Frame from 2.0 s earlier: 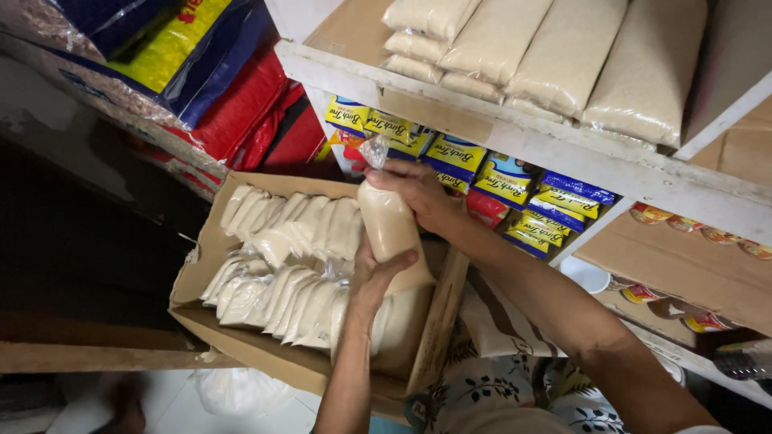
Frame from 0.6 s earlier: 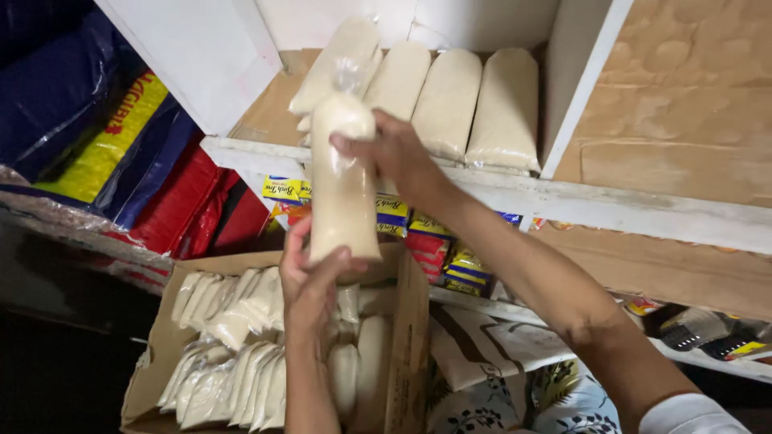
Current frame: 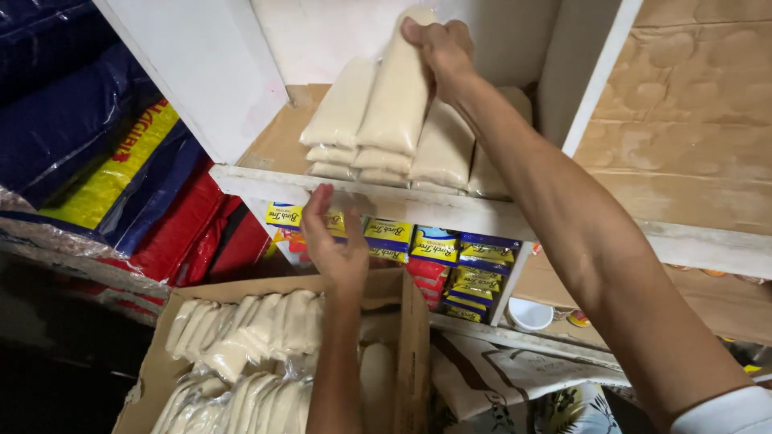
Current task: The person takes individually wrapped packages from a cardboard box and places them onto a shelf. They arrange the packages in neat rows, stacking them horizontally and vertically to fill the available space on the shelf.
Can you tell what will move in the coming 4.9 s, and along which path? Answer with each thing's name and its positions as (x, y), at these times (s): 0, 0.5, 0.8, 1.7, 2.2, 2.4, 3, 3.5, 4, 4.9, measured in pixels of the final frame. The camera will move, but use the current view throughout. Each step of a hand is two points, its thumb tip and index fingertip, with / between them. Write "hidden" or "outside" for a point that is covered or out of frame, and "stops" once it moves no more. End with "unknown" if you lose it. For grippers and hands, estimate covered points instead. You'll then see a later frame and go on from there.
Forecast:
long clear bag of sugar: (398, 90) (402, 102) (407, 103) (402, 115) (401, 115) (392, 125) (392, 125) (392, 125) hidden hidden
pair of small sugar packets: (348, 415) (348, 415) (348, 415) (348, 415) (348, 415) (348, 415) (348, 415) (348, 415) (348, 415) outside
left hand: (352, 210)/(321, 187) (400, 164)/(376, 125) (394, 154)/(386, 128) (382, 146)/(378, 126) (383, 148)/(380, 124) (386, 159)/(390, 127) (359, 240)/(356, 219) (296, 345)/(291, 331) (256, 404)/(253, 389) outside/(251, 427)
right hand: (402, 22)/(422, 42) (409, 47)/(416, 69) (416, 35)/(434, 25) (393, 70)/(413, 62) (397, 80)/(419, 66) (399, 84)/(420, 67) (390, 153)/(414, 151) (341, 342)/(328, 323) (336, 400)/(320, 386) (349, 426)/(313, 396)

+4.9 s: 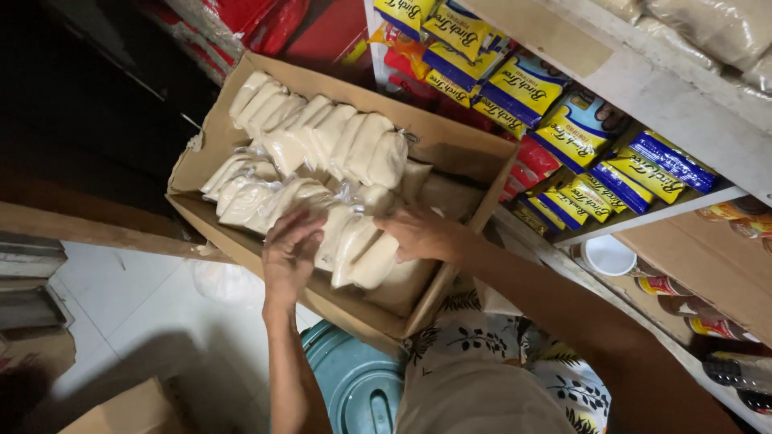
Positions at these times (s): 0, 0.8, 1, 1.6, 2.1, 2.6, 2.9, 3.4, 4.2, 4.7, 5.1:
pair of small sugar packets: (367, 256) (383, 263) (384, 256) (404, 244) (417, 238) (400, 239) (378, 232) (367, 234) (369, 227) (371, 234) (401, 244)
left hand: (322, 235)/(322, 218) (369, 248)/(356, 228) (366, 245)/(356, 228) (372, 212)/(363, 213) (396, 208)/(408, 201) (367, 201)/(392, 194) (357, 206)/(369, 194) (349, 227)/(339, 201) (371, 223)/(356, 199) (340, 207)/(372, 199) (355, 213)/(384, 200)
right hand: (400, 259)/(378, 219) (400, 266)/(377, 244) (396, 262)/(378, 240) (392, 211)/(389, 193) (391, 210)/(394, 184) (395, 195)/(389, 170) (384, 258)/(376, 186) (384, 274)/(375, 192) (381, 262)/(375, 213) (371, 238)/(374, 187) (384, 222)/(382, 191)

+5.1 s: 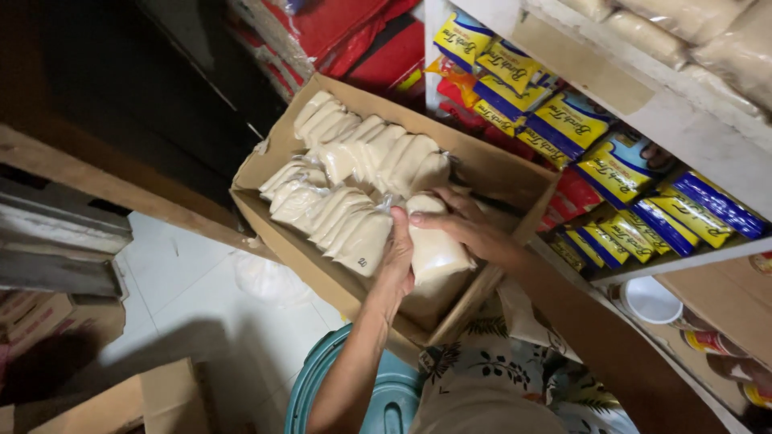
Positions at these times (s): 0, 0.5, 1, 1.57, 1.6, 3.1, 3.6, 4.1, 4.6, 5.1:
pair of small sugar packets: (434, 241) (442, 226) (434, 223) (441, 225) (442, 223) outside outside outside outside outside
left hand: (395, 212)/(420, 208) (439, 240)/(433, 218) (408, 225)/(434, 217) (443, 236)/(439, 216) (444, 236)/(438, 213) outside outside outside outside outside
right hand: (420, 220)/(421, 196) (452, 184)/(442, 181) (461, 183)/(444, 186) (441, 204)/(449, 184) (441, 203)/(450, 183) (577, 27)/outside (576, 35)/(588, 5) (576, 34)/(587, 8) (579, 36)/(587, 13) (582, 36)/(592, 13)

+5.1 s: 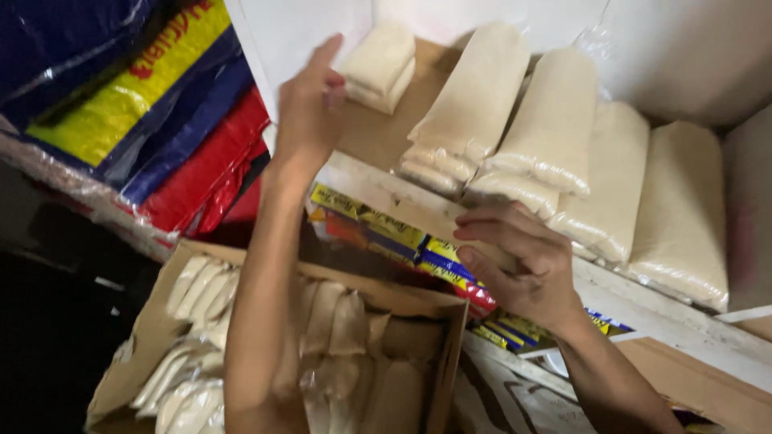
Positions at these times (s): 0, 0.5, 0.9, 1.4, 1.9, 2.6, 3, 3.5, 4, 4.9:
pair of small sugar packets marked 20: outside outside outside outside (275, 421) (286, 419) (289, 422) (283, 402) (272, 390) (288, 358)
left hand: (334, 90)/(337, 42) (271, 295)/(270, 283) (295, 311)/(292, 297) (241, 370)/(237, 352) outside/(228, 432) outside outside/(260, 431) (269, 430)/(252, 405) (230, 426)/(264, 388) (248, 394)/(252, 366)
right hand: (459, 250)/(462, 231) (410, 309)/(412, 304) (356, 339)/(352, 329) (312, 419)/(286, 383) (296, 431)/(254, 389) (301, 431)/(271, 393) (313, 427)/(273, 393) (287, 376)/(264, 349) (286, 349)/(261, 335) (285, 340)/(282, 325)

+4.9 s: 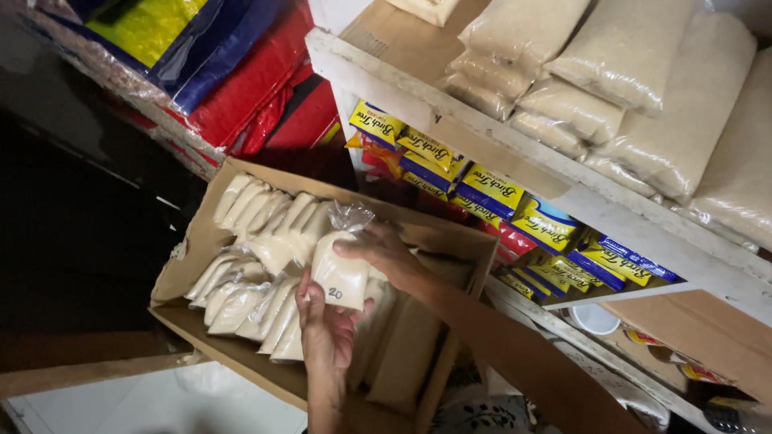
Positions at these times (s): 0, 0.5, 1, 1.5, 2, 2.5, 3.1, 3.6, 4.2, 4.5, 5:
pair of small sugar packets marked 20: (340, 270) (331, 281) (348, 289) (356, 291) (352, 278) (383, 225) outside outside outside outside outside
left hand: (308, 288)/(310, 268) (328, 294)/(304, 282) (338, 312)/(324, 299) (356, 307)/(332, 291) (353, 282)/(338, 267) (371, 236)/(352, 200) (359, 20)/outside outside outside outside outside
right hand: (340, 247)/(337, 236) (335, 266)/(332, 235) (342, 274)/(340, 252) (344, 285)/(338, 271) (360, 256)/(354, 237) (383, 197)/(380, 166) outside outside outside outside outside

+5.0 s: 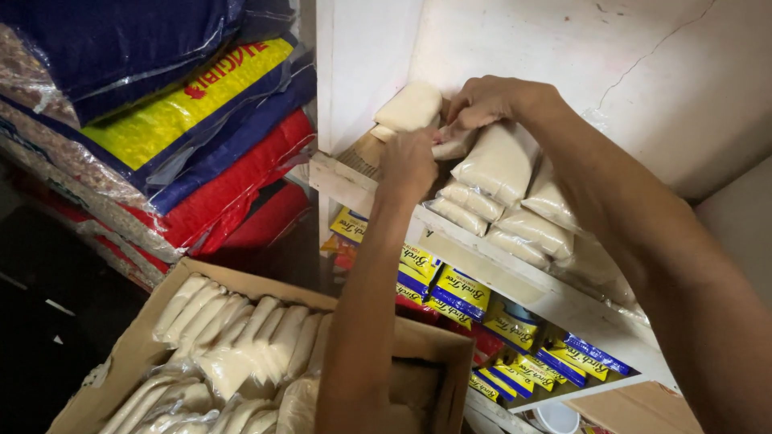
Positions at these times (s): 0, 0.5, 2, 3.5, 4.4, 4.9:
left hand: (427, 155)/(438, 139) (423, 149)/(435, 140) (444, 188)/(436, 187) (443, 201)/(446, 194) (445, 197)/(449, 156) (438, 208)/(445, 204)
right hand: (452, 139)/(449, 124) (453, 160)/(453, 131) (459, 178)/(448, 140) (461, 151)/(462, 129) (458, 160)/(468, 135) (452, 150)/(457, 129)

